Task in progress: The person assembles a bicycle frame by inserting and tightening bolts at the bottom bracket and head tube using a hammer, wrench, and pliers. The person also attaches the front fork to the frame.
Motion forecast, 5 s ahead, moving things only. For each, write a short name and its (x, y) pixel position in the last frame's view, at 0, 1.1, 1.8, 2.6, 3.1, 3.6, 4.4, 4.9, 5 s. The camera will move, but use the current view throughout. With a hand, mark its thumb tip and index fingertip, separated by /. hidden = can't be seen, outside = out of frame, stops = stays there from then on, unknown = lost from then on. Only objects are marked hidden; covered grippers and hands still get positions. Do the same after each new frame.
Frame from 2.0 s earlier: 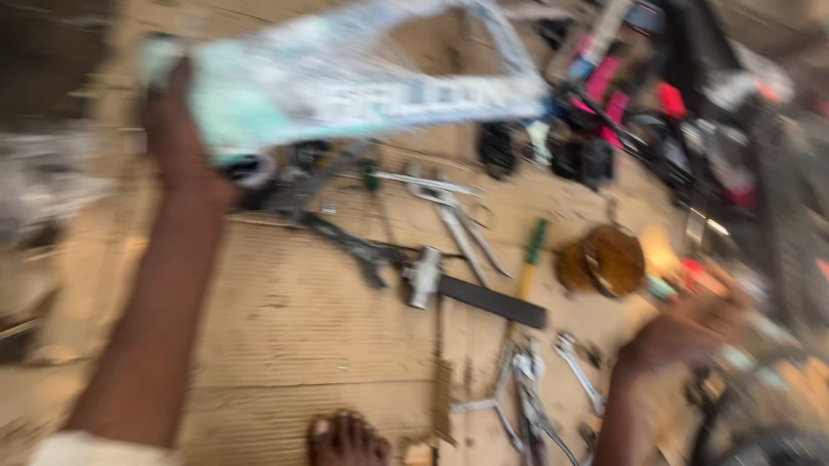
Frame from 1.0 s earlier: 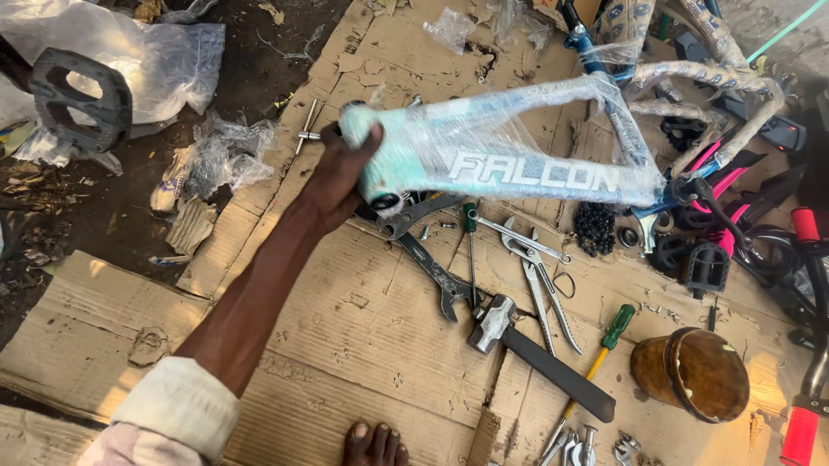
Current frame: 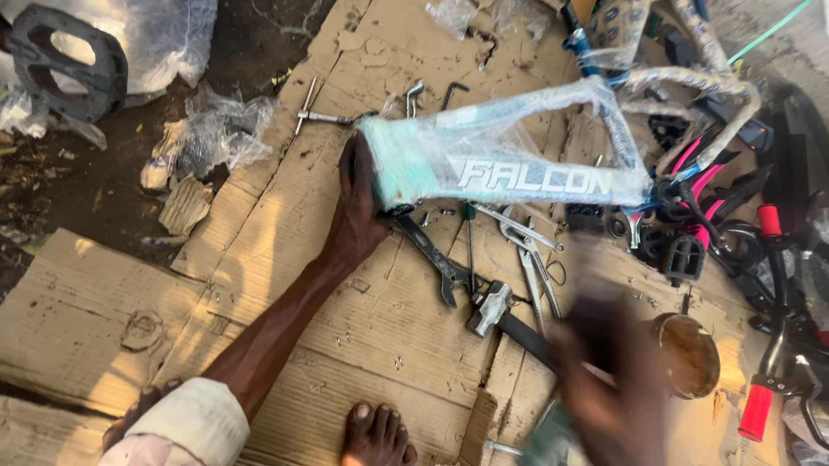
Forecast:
plastic-wrapped Falcon bicycle frame: (547, 149) (535, 149) (543, 149) (540, 144) (540, 147) (545, 144) (555, 120) (572, 96) (561, 112)
mint green front fork: (551, 434) (475, 346) (475, 336) (458, 298) (460, 305) (465, 298) (424, 241) (437, 222) (422, 240)
left hand: (403, 211)/(359, 133) (388, 198)/(357, 124) (399, 197)/(360, 111) (369, 128)/(370, 112) (393, 128)/(383, 117) (410, 130)/(387, 116) (373, 29)/(389, 44) outside outside/(376, 7)
right hand: (561, 318)/(571, 300) (402, 245)/(420, 244) (512, 384)/(539, 373) (480, 352)/(516, 335) (491, 354)/(512, 338) (492, 357)/(511, 341) (444, 309)/(457, 287) (454, 308)/(465, 270) (450, 334)/(460, 293)

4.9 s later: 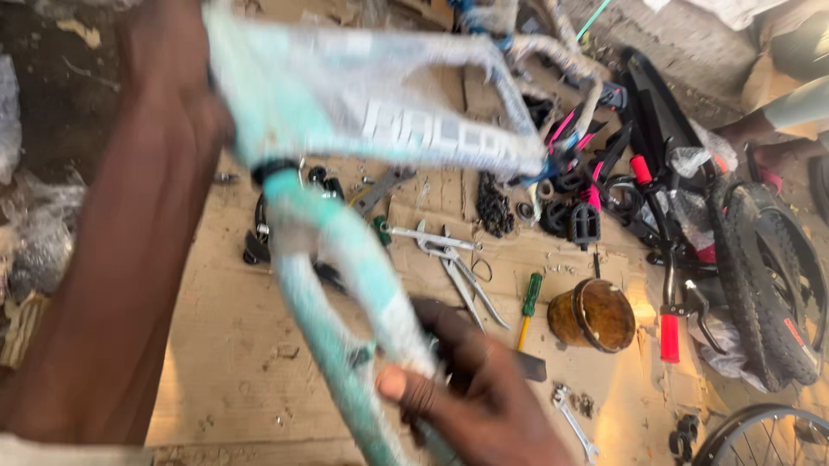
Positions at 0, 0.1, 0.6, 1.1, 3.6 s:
plastic-wrapped Falcon bicycle frame: (447, 104) (440, 121) (434, 155) (441, 118) outside
mint green front fork: (339, 278) (331, 295) (346, 335) (326, 324) (224, 164)
left hand: (194, 4)/(217, 14) (201, 39)/(217, 47) (214, 117)/(236, 130) outside/(169, 5) outside
right hand: (376, 371)/(384, 312) (382, 390)/(387, 332) (496, 139)/(521, 141) (521, 121)/(532, 124) (280, 135)/(307, 94)

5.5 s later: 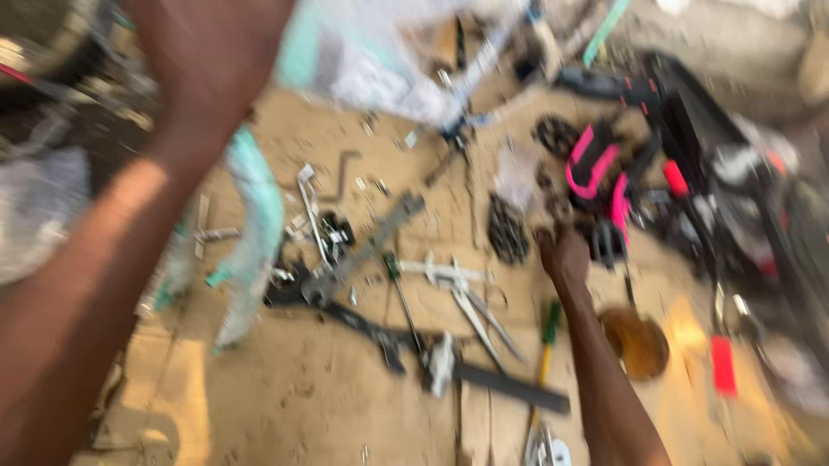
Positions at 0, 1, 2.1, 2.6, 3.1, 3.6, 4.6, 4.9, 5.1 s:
plastic-wrapped Falcon bicycle frame: (414, 65) (408, 17) outside outside outside stops
mint green front fork: (246, 207) (195, 185) (167, 168) stops
right hand: (544, 234)/(556, 220) outside outside outside outside outside outside outside outside

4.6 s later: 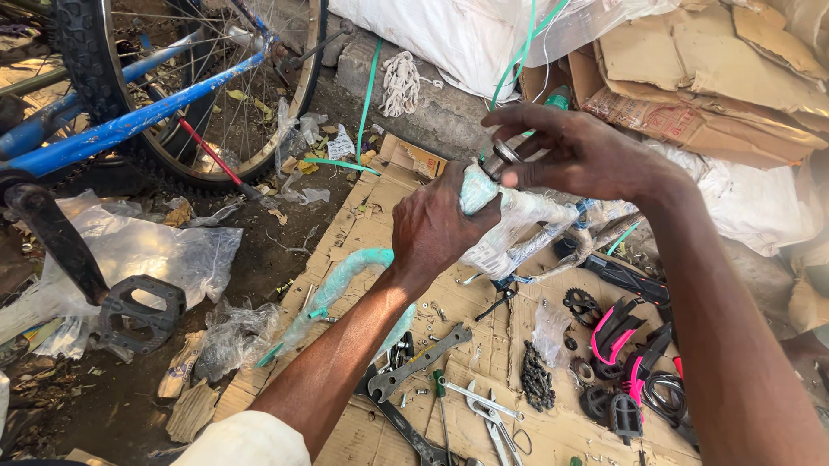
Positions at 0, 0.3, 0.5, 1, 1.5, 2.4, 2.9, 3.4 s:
right hand: (507, 177)/(494, 139) (509, 178)/(486, 145) (505, 179)/(485, 156) (505, 182)/(483, 149) (493, 160)/(512, 171) (509, 161)/(510, 149) (507, 169)/(490, 140) (506, 159)/(501, 145)

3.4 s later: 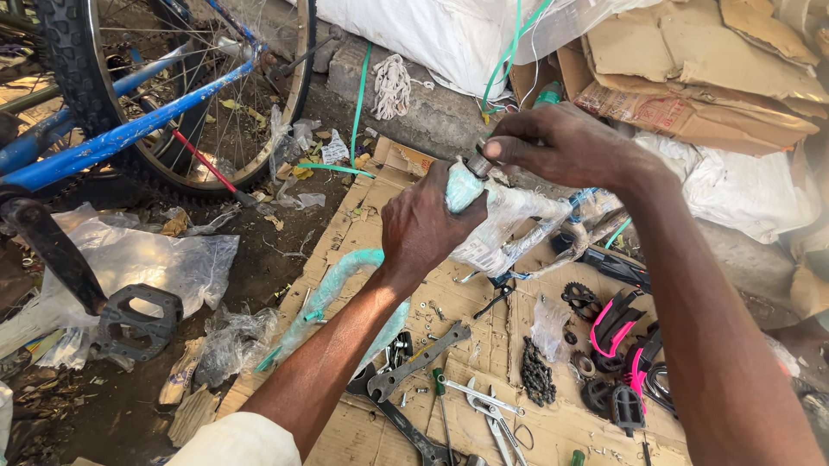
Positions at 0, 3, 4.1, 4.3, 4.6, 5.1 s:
left hand: (486, 198)/(453, 172) (477, 199)/(442, 166) (470, 205)/(444, 170) stops
right hand: (490, 155)/(486, 142) (495, 169)/(502, 155) (482, 172)/(471, 138) (481, 172)/(474, 142) (468, 155)/(483, 153) (487, 169)/(467, 136)

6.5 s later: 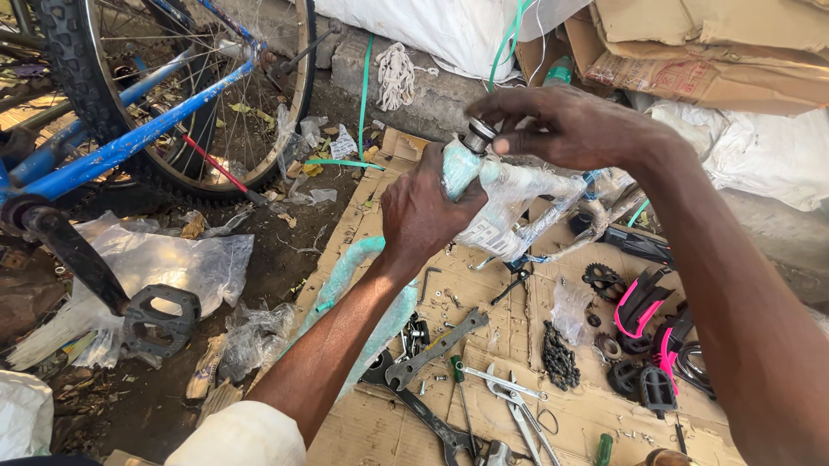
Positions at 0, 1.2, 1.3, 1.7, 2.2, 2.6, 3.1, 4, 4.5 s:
left hand: (479, 187)/(446, 163) (476, 184)/(446, 153) (478, 186)/(446, 158) (477, 185)/(447, 157) (478, 183)/(444, 149) (477, 184)/(447, 150) (480, 187)/(447, 159) (472, 178)/(442, 146) (479, 181)/(441, 148)
right hand: (492, 153)/(469, 118) (477, 145)/(473, 116) (485, 153)/(461, 117) (474, 144)/(474, 122) (484, 150)/(463, 115) (476, 143)/(482, 130) (479, 147)/(474, 124) (469, 128)/(479, 116) (493, 147)/(466, 113)

